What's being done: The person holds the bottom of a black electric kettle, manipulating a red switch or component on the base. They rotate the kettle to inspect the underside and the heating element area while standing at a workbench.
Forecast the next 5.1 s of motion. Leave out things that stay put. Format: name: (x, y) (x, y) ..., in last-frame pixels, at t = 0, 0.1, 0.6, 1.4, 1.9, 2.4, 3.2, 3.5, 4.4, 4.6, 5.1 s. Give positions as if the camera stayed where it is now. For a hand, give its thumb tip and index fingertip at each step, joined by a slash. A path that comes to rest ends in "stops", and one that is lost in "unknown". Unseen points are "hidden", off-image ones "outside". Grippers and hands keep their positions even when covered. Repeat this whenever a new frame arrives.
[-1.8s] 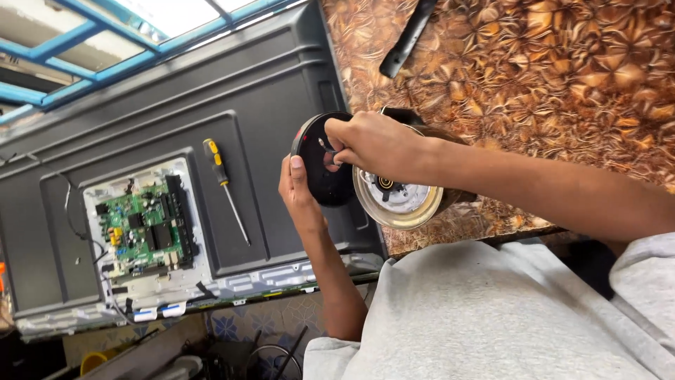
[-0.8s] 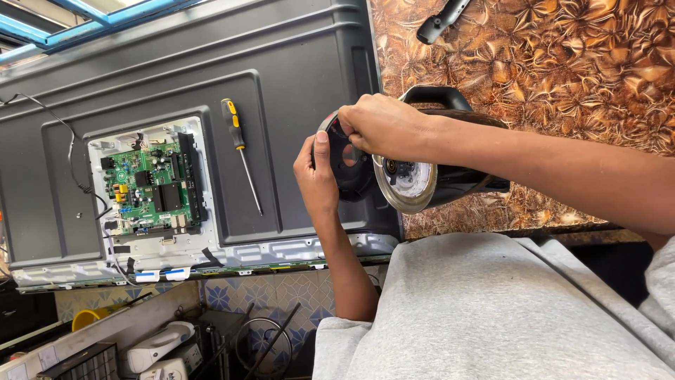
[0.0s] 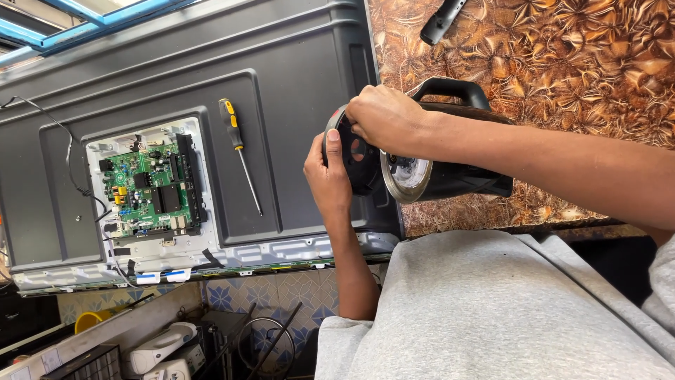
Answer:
round black kettle base cover with red indicator: (354, 150) (355, 147) (372, 123) (399, 130) (397, 129) (397, 129) (394, 131) (392, 133) (388, 139) stops
left hand: (334, 130)/(347, 130) (334, 131)/(349, 131) (342, 127)/(357, 120) (367, 124)/(382, 118) (365, 124)/(380, 119) (364, 126)/(381, 123) (364, 126)/(372, 114) (366, 129)/(368, 108) (375, 134)/(370, 126) (373, 134)/(372, 129) (375, 135)/(374, 132)
right hand: (356, 128)/(361, 129) (357, 124)/(360, 129) (373, 109)/(373, 119) (395, 115)/(408, 113) (417, 109)/(408, 116) (416, 116)/(415, 130) (398, 112)/(413, 117) (398, 111)/(412, 116) (397, 127)/(406, 131) (401, 134)/(401, 136) (403, 131)/(398, 135)

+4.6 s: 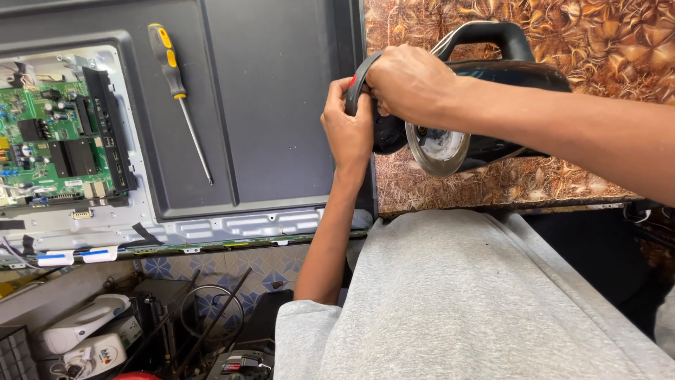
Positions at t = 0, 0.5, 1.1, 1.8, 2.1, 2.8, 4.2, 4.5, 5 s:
round black kettle base cover with red indicator: (379, 104) (382, 103) (385, 94) (384, 95) (382, 96) (385, 94) (395, 92) stops
right hand: (391, 97)/(391, 100) (394, 94)/(387, 98) (386, 85)/(395, 104) (391, 84)/(391, 101) (393, 80)/(383, 97) (392, 75)/(387, 103) (383, 106)/(397, 99) (392, 94)/(399, 103) (394, 86)/(392, 93)

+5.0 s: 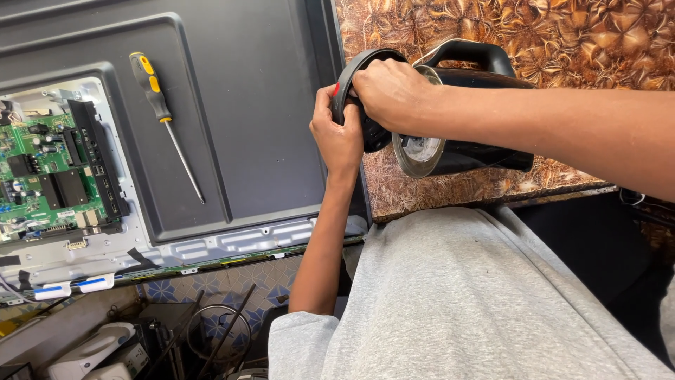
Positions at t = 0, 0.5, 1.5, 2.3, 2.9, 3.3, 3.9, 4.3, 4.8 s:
black electric kettle body: (462, 127) (462, 127) (462, 127) (501, 134) (487, 141) (560, 143) (596, 145) (588, 153) (585, 161)
round black kettle base cover with red indicator: (370, 100) (371, 99) (373, 98) (444, 107) (561, 113) (614, 128) (632, 133) (622, 149) (618, 157)
left hand: (348, 108)/(350, 94) (348, 109)/(349, 98) (356, 101)/(359, 88) (453, 146)/(429, 109) (598, 186)/(602, 137) (621, 207)/(641, 172) (572, 154)/(570, 114) (536, 144)/(561, 130) (553, 152)/(565, 143)
right hand: (372, 93)/(371, 100) (378, 94)/(374, 97) (371, 81)/(396, 84) (562, 123)/(558, 98) (561, 104)/(535, 105) outside/(655, 88) outside outside outside/(665, 116)

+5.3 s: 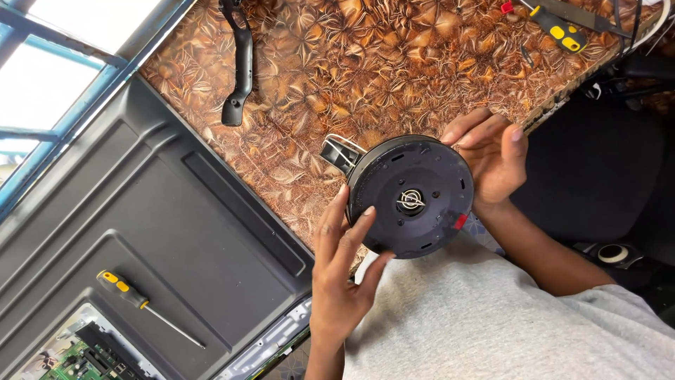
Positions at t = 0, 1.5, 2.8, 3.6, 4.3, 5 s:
black electric kettle body: (409, 198) (403, 203) (403, 203) (391, 219) (400, 213) (401, 205)
round black kettle base cover with red indicator: (410, 197) (382, 198) (403, 201) (393, 223) (402, 214) (406, 200)
left hand: (390, 250)/(373, 212) (345, 243)/(319, 200) (338, 227)/(324, 202) (377, 205)/(377, 172) (383, 191)/(376, 163) (325, 195)/(344, 159)
right hand: (513, 127)/(467, 148) (493, 149)/(434, 120) (424, 137)/(397, 122) (407, 154)/(382, 137) (426, 148)/(402, 130) (436, 145)/(420, 129)

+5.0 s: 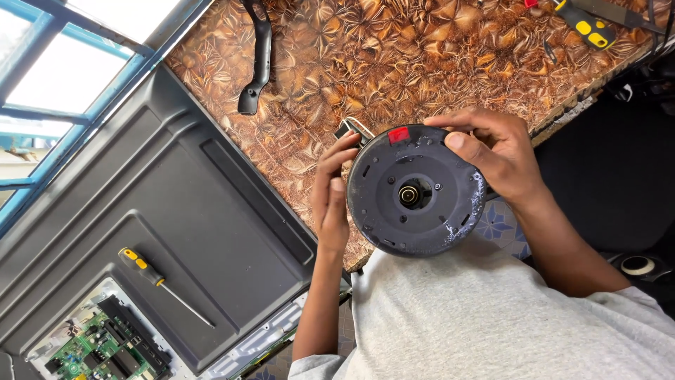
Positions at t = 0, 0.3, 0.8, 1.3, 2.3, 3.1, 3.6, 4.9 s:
black electric kettle body: (409, 195) (406, 198) (401, 201) (404, 196) (395, 203) stops
round black kettle base cover with red indicator: (416, 191) (411, 192) (403, 199) (406, 195) (399, 204) stops
left hand: (335, 182)/(356, 148) (368, 216)/(359, 154) (343, 208)/(355, 159) (358, 193)/(358, 153) (325, 194)/(338, 170) (383, 206)/(368, 165) (378, 194)/(361, 169) (346, 233)/(341, 174)
right hand: (448, 138)/(434, 122) (443, 144)/(428, 129) (446, 157)/(419, 140) (451, 152)/(420, 138) (425, 171)/(401, 144) (417, 157)/(394, 138) (418, 157)/(394, 139) (430, 164)/(405, 142)

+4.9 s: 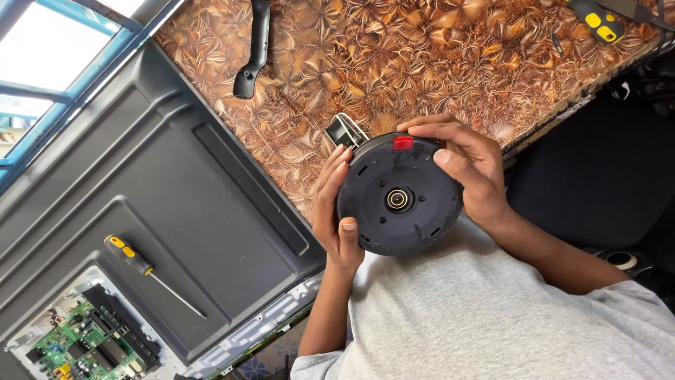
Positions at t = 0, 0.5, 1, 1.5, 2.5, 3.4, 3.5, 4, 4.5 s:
left hand: (350, 224)/(344, 162) (327, 228)/(341, 171) (316, 220)/(335, 175) (339, 205)/(341, 169) (325, 256)/(331, 179) (356, 263)/(338, 197) (355, 265)/(335, 200) (360, 258)/(337, 197) (352, 251)/(336, 189)
right hand: (438, 154)/(412, 131) (480, 184)/(415, 150) (471, 221)/(407, 163) (444, 193)/(413, 162) (447, 183)/(415, 153) (437, 180)/(402, 140) (432, 176)/(395, 140) (436, 162)/(400, 129) (437, 170)/(404, 132)

